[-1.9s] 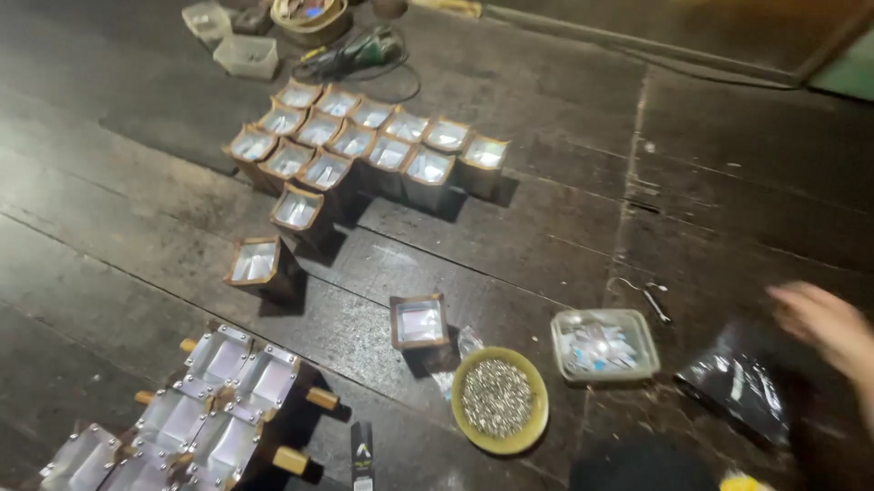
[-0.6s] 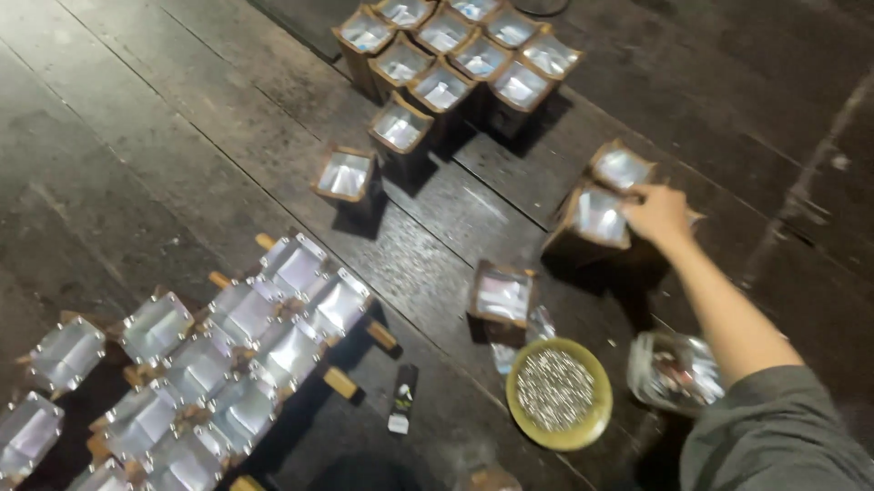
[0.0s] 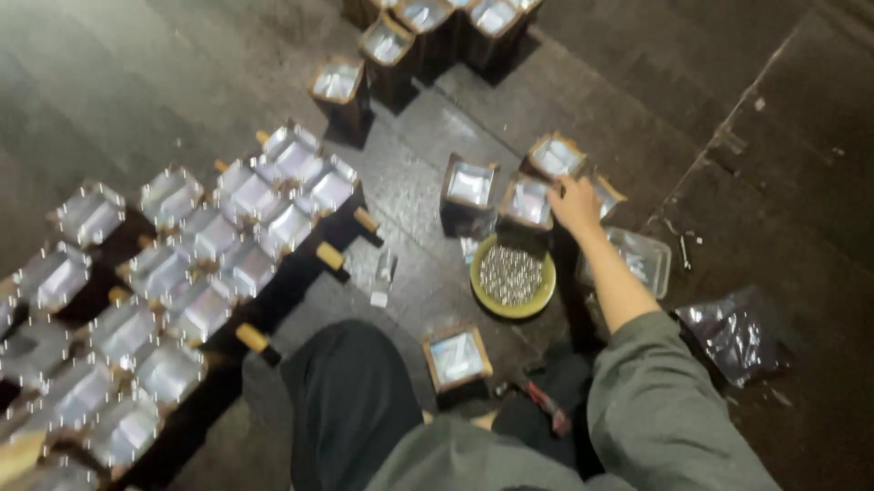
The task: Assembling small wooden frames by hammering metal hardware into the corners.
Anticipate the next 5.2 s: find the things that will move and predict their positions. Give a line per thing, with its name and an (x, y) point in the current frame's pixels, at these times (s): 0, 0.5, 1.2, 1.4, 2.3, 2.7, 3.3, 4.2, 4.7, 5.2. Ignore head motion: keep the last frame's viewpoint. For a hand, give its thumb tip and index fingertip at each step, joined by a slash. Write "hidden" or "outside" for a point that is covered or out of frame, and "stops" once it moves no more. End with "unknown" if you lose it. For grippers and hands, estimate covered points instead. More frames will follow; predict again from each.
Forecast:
wooden frame with metal liner: (457, 361) (452, 357) (456, 354) (455, 353) (454, 353) (455, 353) (442, 353) (444, 348) (447, 354) (454, 355)
right hand: (549, 190)/(558, 179) (466, 358)/(457, 347) (481, 383)/(481, 384) (486, 386)/(482, 387) (479, 388)/(481, 394) (478, 384)/(500, 388) (470, 377)/(477, 347) (473, 375)/(482, 346) (501, 399)/(514, 375) (531, 401)/(543, 374)

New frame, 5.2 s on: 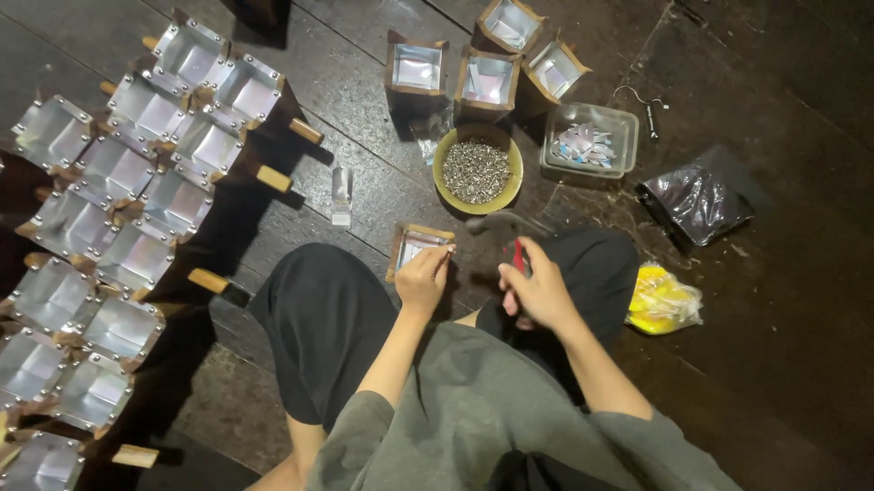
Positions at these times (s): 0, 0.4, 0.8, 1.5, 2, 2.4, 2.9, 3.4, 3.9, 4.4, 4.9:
red-handled claw hammer: (518, 256) (499, 269) (509, 275) (463, 299) (463, 299) (463, 299) (463, 299) (463, 299) (480, 286) (459, 281) (465, 279)
left hand: (447, 250)/(452, 250) (447, 251)/(453, 250) (446, 251)/(454, 248) (449, 254)/(425, 223) (443, 255)/(420, 228) (440, 249)/(415, 226) stops
right hand: (503, 272)/(513, 246) (491, 279)/(496, 266) (499, 281)/(509, 264) (459, 255)/(467, 229) (497, 198)/(490, 196) (491, 189)/(492, 186) (452, 234)/(451, 232) (439, 235)/(450, 235) (484, 298)/(498, 295) (483, 291)/(487, 267) (482, 292)/(483, 266)

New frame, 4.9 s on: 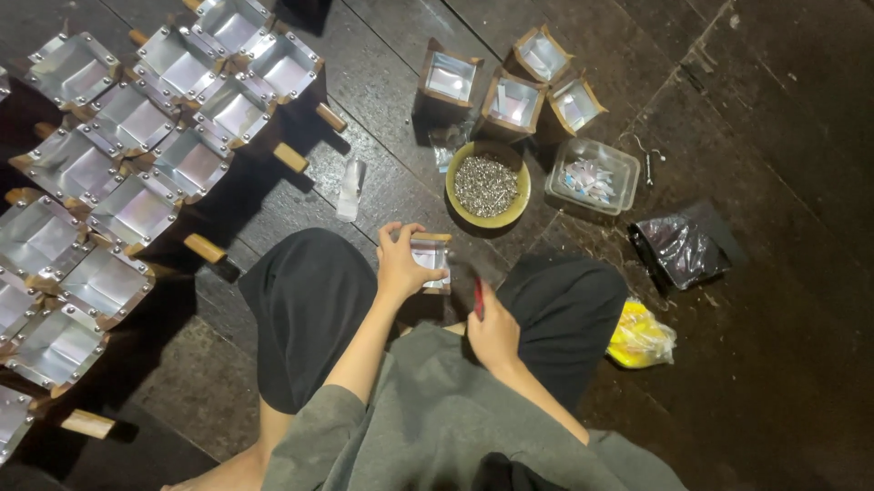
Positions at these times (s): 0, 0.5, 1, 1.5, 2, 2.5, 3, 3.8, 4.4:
wooden frame with metal liner: (429, 265) (428, 262) (434, 258) (424, 242) (439, 254) (437, 253) (441, 253) (436, 253) (447, 262)
red-handled claw hammer: (478, 295) (483, 292) (505, 300) (496, 312) (496, 312) (502, 307) (518, 280) (488, 284) (514, 307)
left hand: (446, 276)/(420, 234) (445, 275)/(421, 233) (408, 246)/(416, 221) (463, 264)/(482, 249) (407, 245)/(418, 242) (401, 243)/(407, 241) (407, 245)/(415, 241) (410, 245)/(417, 242) (431, 249)/(431, 229)
right hand: (476, 314)/(479, 288) (478, 318)/(486, 287) (500, 307)/(496, 308) (519, 265)/(507, 251) (475, 286)/(486, 274) (492, 315)/(496, 311) (490, 294)/(497, 258) (465, 294)/(464, 267) (498, 312)/(505, 310)

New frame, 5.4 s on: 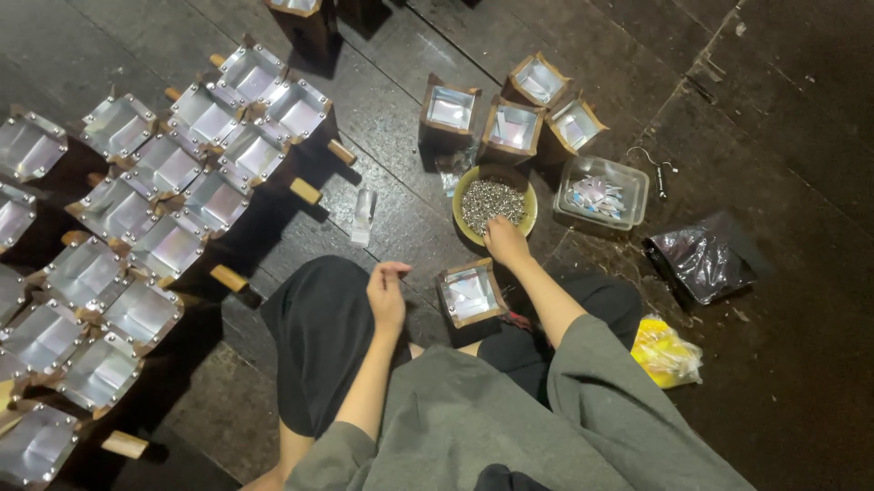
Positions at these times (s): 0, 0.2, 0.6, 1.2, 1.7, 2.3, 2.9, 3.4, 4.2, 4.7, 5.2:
wooden frame with metal liner: (471, 296) (471, 296) (470, 291) (466, 290) (467, 290) (470, 290) (472, 289) (460, 292) (460, 290) (455, 283) (450, 286)
red-handled claw hammer: (516, 321) (516, 321) (516, 321) (516, 321) (516, 321) (516, 304) (539, 284) (487, 313) (491, 318) (518, 299) (519, 329)
left hand: (389, 264)/(405, 276) (408, 276)/(396, 282) (453, 292)/(425, 283) (457, 292)/(436, 281) (457, 293)/(432, 280) (454, 290)/(426, 279) (457, 291)/(430, 279) (466, 322)/(422, 278) (466, 326)/(425, 286) (463, 314)/(420, 287) (427, 283)/(412, 283)
right hand: (489, 234)/(491, 232) (494, 231)/(494, 229) (510, 219)/(511, 213) (450, 282)/(449, 280) (448, 281)/(451, 280) (524, 314)/(524, 295) (536, 307)/(545, 280) (489, 322)/(488, 320) (493, 343)/(497, 316) (516, 315)/(523, 302) (481, 275)/(480, 265)

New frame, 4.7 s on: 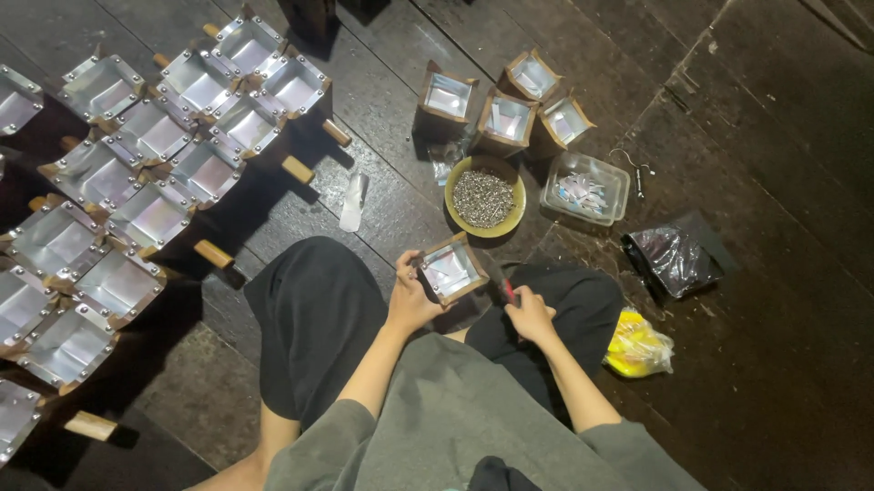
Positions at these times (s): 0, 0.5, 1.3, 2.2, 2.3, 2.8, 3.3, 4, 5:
red-handled claw hammer: (508, 291) (521, 311) stops
left hand: (457, 304)/(415, 276) (421, 272)/(405, 272) (397, 267)/(376, 274) (464, 298)/(452, 298) (464, 298)/(452, 300) (466, 294)/(453, 297) (466, 293)/(455, 294) (449, 267)/(446, 275) (466, 261)/(468, 258)
right hand: (506, 306)/(512, 294) (474, 265)/(474, 254) (465, 265)/(468, 262) (476, 287)/(473, 281) (476, 287)/(475, 281) (479, 285)/(475, 277) (464, 292)/(483, 284) (451, 280)/(465, 260) (466, 298)/(481, 288)

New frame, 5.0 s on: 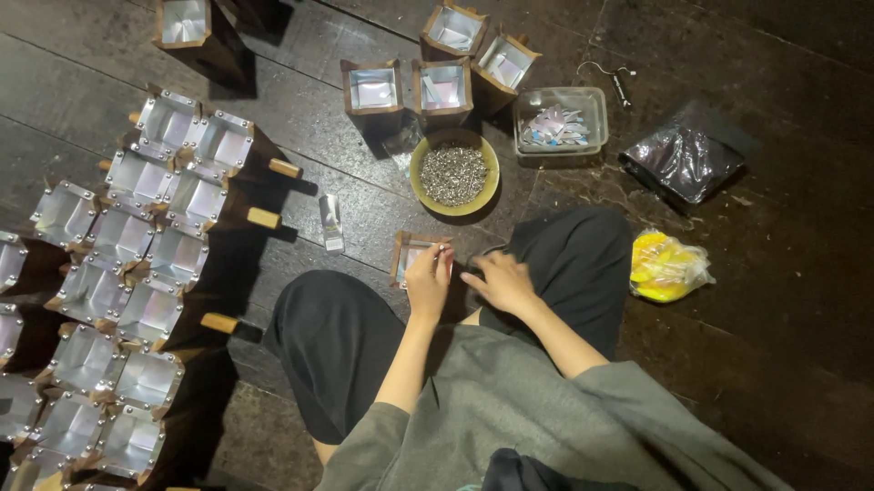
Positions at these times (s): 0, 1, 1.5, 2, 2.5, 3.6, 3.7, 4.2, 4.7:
red-handled claw hammer: (486, 269) (517, 263) (490, 272) (503, 267) (500, 277) (492, 290) stops
left hand: (447, 250)/(447, 246) (449, 251)/(451, 248) (449, 254)/(455, 251) (448, 255)/(456, 250) (439, 256)/(429, 221) (433, 255)/(403, 233) (434, 253)/(403, 231) stops
right hand: (468, 281)/(482, 265) (506, 289)/(512, 252) (494, 288)/(491, 260) (503, 285)/(503, 260) (498, 287)/(506, 278) (457, 177)/(450, 170) (458, 179)/(458, 176) (458, 181)/(461, 181) (470, 174)/(470, 174)

